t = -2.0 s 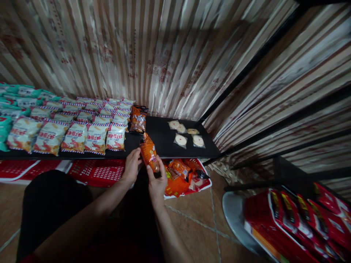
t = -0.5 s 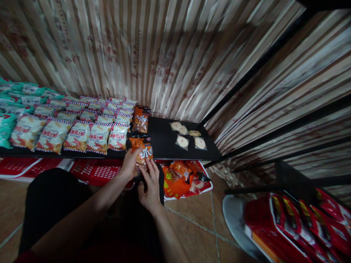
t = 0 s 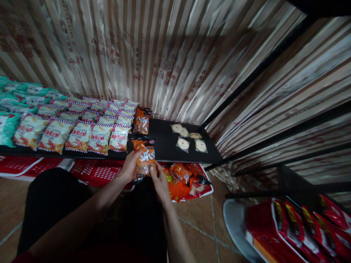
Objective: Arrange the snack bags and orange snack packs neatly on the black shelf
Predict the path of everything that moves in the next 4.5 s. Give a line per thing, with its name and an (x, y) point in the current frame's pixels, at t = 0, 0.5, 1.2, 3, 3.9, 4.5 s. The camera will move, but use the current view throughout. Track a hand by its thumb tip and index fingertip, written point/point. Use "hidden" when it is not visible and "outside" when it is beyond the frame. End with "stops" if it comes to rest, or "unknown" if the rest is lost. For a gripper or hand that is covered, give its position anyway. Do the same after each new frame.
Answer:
small orange snack pack: (144, 157) (147, 158) (150, 145) (145, 129) stops
right hand: (151, 166)/(151, 161) (149, 167)/(147, 166) (148, 153)/(149, 151) (144, 134)/(146, 132) (147, 131)/(146, 129) (147, 130)/(146, 130)

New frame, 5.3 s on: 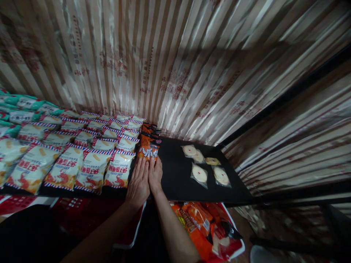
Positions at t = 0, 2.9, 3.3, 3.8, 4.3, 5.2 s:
small orange snack pack: (198, 216) (189, 219) (194, 228) (207, 247) (200, 238) (166, 235)
left hand: (145, 175)/(149, 161) (193, 230)/(192, 231) (195, 236)/(194, 235) (210, 247)/(207, 243) (205, 227)/(199, 219) (169, 223)/(162, 204)
right hand: (154, 158)/(153, 154) (192, 221)/(193, 216) (198, 234)/(200, 232) (211, 256)/(215, 247) (206, 246)/(209, 221) (174, 218)/(172, 205)

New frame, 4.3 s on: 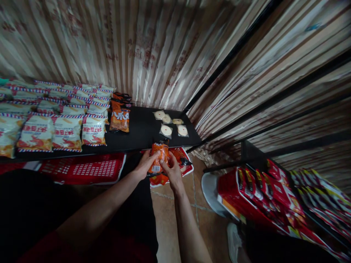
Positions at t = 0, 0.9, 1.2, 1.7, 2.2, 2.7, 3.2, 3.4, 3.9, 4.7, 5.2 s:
small orange snack pack: (159, 157) (134, 154) (130, 155) (127, 155) (124, 151) (125, 149) (128, 150) (131, 145) (129, 142) stops
left hand: (161, 151)/(160, 150) (136, 150)/(133, 145) (130, 144)/(127, 142) (125, 142)/(123, 141) (121, 136)/(119, 139) (121, 135)/(121, 138) unknown
right hand: (162, 160)/(167, 151) (138, 145)/(139, 142) (132, 149)/(136, 145) (130, 148)/(135, 144) (128, 153)/(130, 144) (126, 155)/(128, 149) (129, 152)/(131, 148) (130, 149)/(133, 145) (128, 154)/(132, 143) (128, 155)/(133, 143) (127, 155)/(136, 140)

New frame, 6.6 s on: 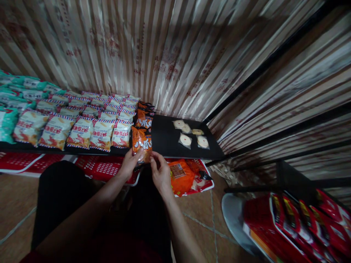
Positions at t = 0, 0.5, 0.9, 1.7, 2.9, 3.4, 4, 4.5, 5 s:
small orange snack pack: (142, 145) (145, 148) (147, 149) (145, 154) (152, 137) (144, 132) (144, 132) stops
left hand: (144, 148)/(143, 147) (144, 148)/(144, 148) (149, 153)/(147, 150) (145, 163)/(141, 152) (144, 160)/(146, 150) (138, 157)/(141, 150) (137, 158)/(141, 152) (137, 157)/(142, 152) (141, 150)/(148, 140)
right hand: (153, 159)/(151, 153) (152, 158)/(154, 150) (152, 160)/(154, 153) (150, 147)/(150, 147) (151, 142)/(154, 139) (144, 137)/(148, 131) (144, 138)/(154, 131) (145, 137)/(151, 131) (146, 138)/(152, 131)

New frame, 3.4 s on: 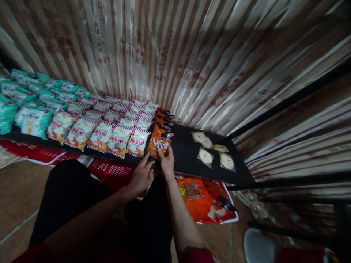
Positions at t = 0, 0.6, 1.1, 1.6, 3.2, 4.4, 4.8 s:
left hand: (151, 170)/(155, 163) (150, 170)/(155, 165) (150, 169)/(155, 165) (155, 163)/(163, 153) (161, 163)/(169, 154) stops
right hand: (160, 149)/(164, 143) (160, 150)/(171, 143) (160, 149)/(167, 143) (162, 150)/(168, 143) (180, 123)/(170, 121) unknown

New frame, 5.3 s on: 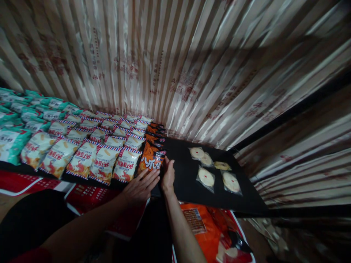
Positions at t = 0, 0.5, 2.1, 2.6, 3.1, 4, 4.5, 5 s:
left hand: (151, 188)/(160, 178) (149, 188)/(159, 177) (143, 211)/(153, 195) (146, 211)/(154, 195) unknown
right hand: (173, 160)/(163, 154) (174, 175)/(165, 164) unknown

